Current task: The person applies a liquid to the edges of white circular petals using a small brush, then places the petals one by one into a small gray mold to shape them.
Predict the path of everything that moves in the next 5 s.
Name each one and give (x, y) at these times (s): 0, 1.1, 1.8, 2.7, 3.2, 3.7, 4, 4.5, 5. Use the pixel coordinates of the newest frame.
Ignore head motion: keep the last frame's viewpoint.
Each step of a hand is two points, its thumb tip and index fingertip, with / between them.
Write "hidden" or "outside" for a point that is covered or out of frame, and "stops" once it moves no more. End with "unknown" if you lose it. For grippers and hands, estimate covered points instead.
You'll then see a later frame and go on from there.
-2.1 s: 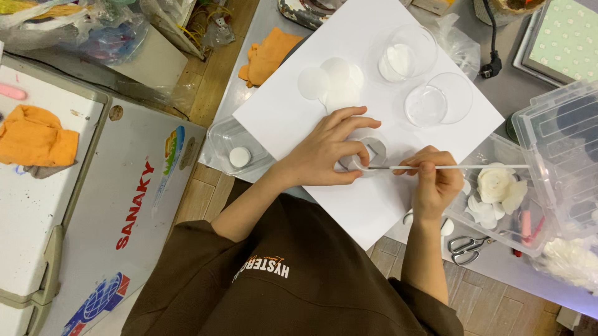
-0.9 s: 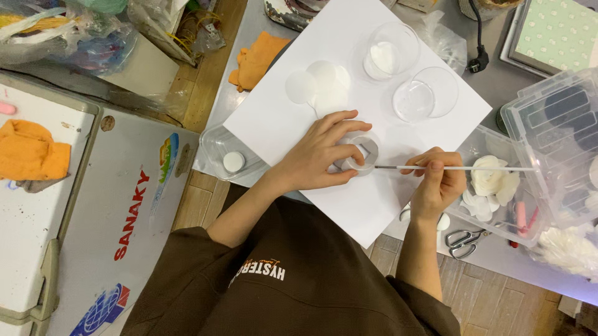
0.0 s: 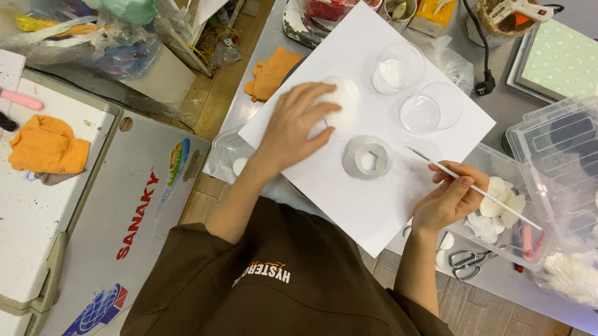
thin white paintbrush: (475, 188) (418, 185) (399, 188) (397, 186) (396, 185) (397, 182) (400, 179) (392, 179) (492, 162)
white round petal: hidden (374, 173) (357, 176) (357, 177) (357, 177) (357, 178) (360, 178) (362, 176) (354, 169)
left hand: (330, 131)/(335, 110) (361, 174)/(353, 159) (349, 167)/(337, 157) (348, 170)/(339, 162) (348, 170)/(339, 163) (349, 173)/(341, 165) (358, 175)/(354, 169) stops
right hand: (471, 179)/(457, 170) (391, 172)/(409, 179) (375, 172)/(393, 186) (374, 169)/(392, 184) (373, 170)/(390, 184) (370, 170)/(386, 181) (371, 169)/(388, 179) (372, 178)/(383, 185) (466, 136)/(461, 126)

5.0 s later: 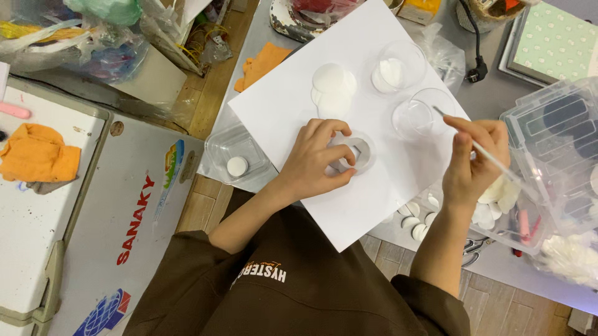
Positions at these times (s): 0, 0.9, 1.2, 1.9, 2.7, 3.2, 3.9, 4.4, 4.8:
thin white paintbrush: (486, 154) (428, 203) (426, 204) (410, 199) (447, 189) (451, 188) (484, 154) (425, 181) (428, 178)
left hand: (350, 174)/(344, 167) (349, 176)/(344, 167) (349, 175)/(345, 166) (349, 176)/(345, 167) (353, 174)/(367, 142) (346, 175)/(355, 133) (333, 176)/(345, 146) (335, 126)/(333, 92) (333, 99)/(333, 74)
right hand: (459, 129)/(453, 118) (404, 182)/(398, 181) (405, 183)/(399, 181) (374, 179)/(374, 176) (438, 172)/(426, 169) (441, 170)/(435, 169) (453, 128)/(456, 138) (413, 162)/(417, 152) (415, 157)/(417, 150)

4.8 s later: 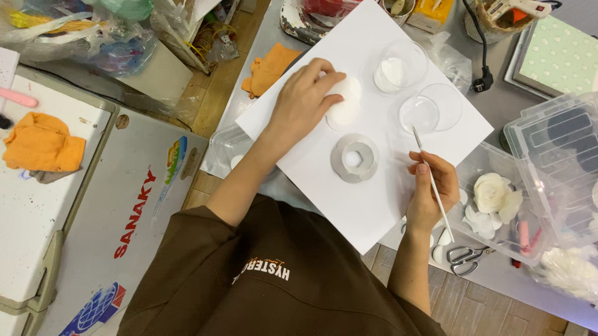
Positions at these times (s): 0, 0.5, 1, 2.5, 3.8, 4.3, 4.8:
thin white paintbrush: (434, 184) (432, 183) (433, 182) (401, 186) (398, 183) (397, 183) (389, 180)
white round petal: hidden hidden (332, 91) (355, 181) (354, 179) (357, 180) (359, 177)
left hand: (343, 101)/(344, 76) (339, 104)/(337, 68) (340, 102)/(337, 72) (345, 173)/(340, 161) (345, 173)/(336, 166) (353, 178)/(348, 172) (355, 178)/(346, 172)
right hand: (421, 163)/(424, 155) (421, 163)/(423, 155) (421, 162)/(423, 153) (370, 174)/(394, 184) (369, 170)/(391, 182) (365, 171)/(389, 182) (372, 178)/(380, 183)

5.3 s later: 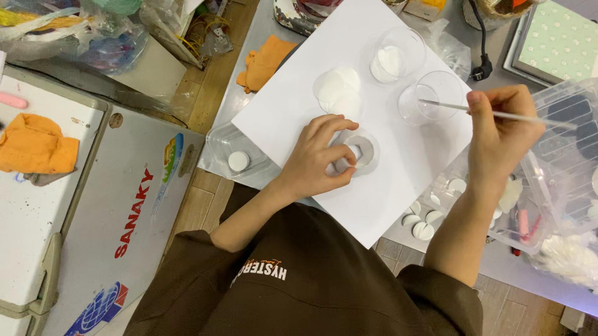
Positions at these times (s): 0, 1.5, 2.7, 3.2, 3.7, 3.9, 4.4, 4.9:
thin white paintbrush: (497, 114) (426, 174) (447, 176) (439, 174) (423, 179) (416, 165) (405, 164) (394, 160)
small gray ring mold: (357, 152) (352, 154) (345, 144) stops
white round petal: hidden hidden hidden hidden (345, 103) (374, 144) (354, 161) (347, 164)
left hand: (351, 171)/(345, 165) (345, 175)/(342, 165) (341, 120)/(355, 90) (343, 121)/(362, 96) (339, 99)/(339, 90) (363, 141)/(359, 129) (343, 159)/(340, 151) (335, 158)/(332, 148)
right hand: (484, 96)/(488, 102) (393, 165)/(396, 167) (439, 164)/(433, 151) (427, 160)/(422, 150) (419, 163)/(409, 152) (381, 160)/(397, 155) (367, 157)/(386, 156) (361, 155)/(378, 157)

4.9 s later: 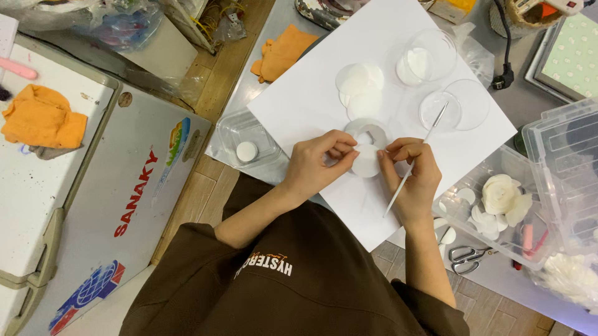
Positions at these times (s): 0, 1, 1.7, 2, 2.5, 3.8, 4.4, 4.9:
thin white paintbrush: (416, 160) (409, 166) (531, 154) (519, 109) (438, 169) (534, 144) (509, 176) (453, 217)
white round petal: (366, 161) (369, 160) (360, 151) (357, 153) stops
left hand: (354, 154)/(351, 143) (364, 163)/(361, 156) (368, 160)/(360, 156) (366, 162)/(359, 157) (359, 161)/(358, 154) stops
right hand: (381, 152)/(399, 156) (380, 155)/(397, 162) (501, 127)/(482, 112) (478, 100)/(478, 106) (403, 161)/(396, 156) (516, 118)/(504, 131) (476, 145)/(472, 154) (445, 217)/(428, 192)

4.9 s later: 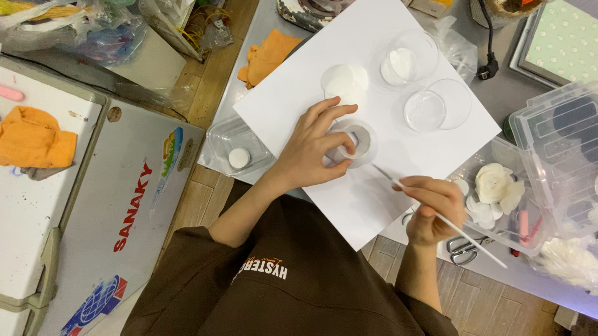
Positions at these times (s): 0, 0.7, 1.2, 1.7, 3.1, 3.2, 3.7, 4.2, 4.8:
thin white paintbrush: (439, 216) (421, 202) (438, 196) (437, 191) (420, 165) (424, 167) (449, 180) (416, 165) (410, 163)
small gray ring mold: (352, 143) (353, 142) (357, 143) (356, 156) (356, 156) (356, 156) (358, 153) (355, 142) (355, 142)
white round petal: hidden hidden hidden hidden (354, 121) (355, 109) (399, 166) (359, 169) (355, 168)
left hand: (348, 163)/(343, 156) (347, 163)/(344, 155) (356, 166)/(353, 158) (351, 126)/(352, 91) (352, 126)/(351, 109) (355, 106)/(348, 96) (361, 181)/(378, 143) (344, 156)/(334, 157) (347, 158)/(335, 163)
right hand: (431, 216)/(415, 192) (402, 190)/(394, 181) (438, 196)/(425, 175) (436, 185)/(428, 169) (399, 157)/(397, 151) (404, 158)/(401, 151) (419, 162)/(429, 162) (377, 164)/(395, 160) (370, 159)/(392, 155)

